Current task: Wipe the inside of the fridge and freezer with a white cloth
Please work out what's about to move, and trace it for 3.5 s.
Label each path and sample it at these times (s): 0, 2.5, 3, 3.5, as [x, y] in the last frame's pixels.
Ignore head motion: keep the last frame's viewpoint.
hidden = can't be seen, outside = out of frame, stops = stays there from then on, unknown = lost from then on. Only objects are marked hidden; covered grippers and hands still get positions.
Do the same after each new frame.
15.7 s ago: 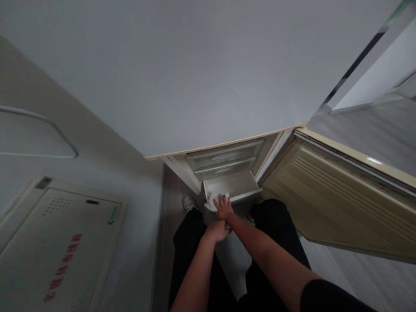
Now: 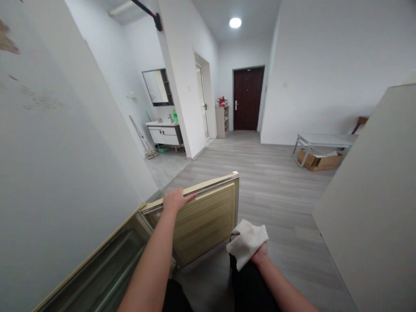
white cloth: [247, 241] hidden hidden [229, 210]

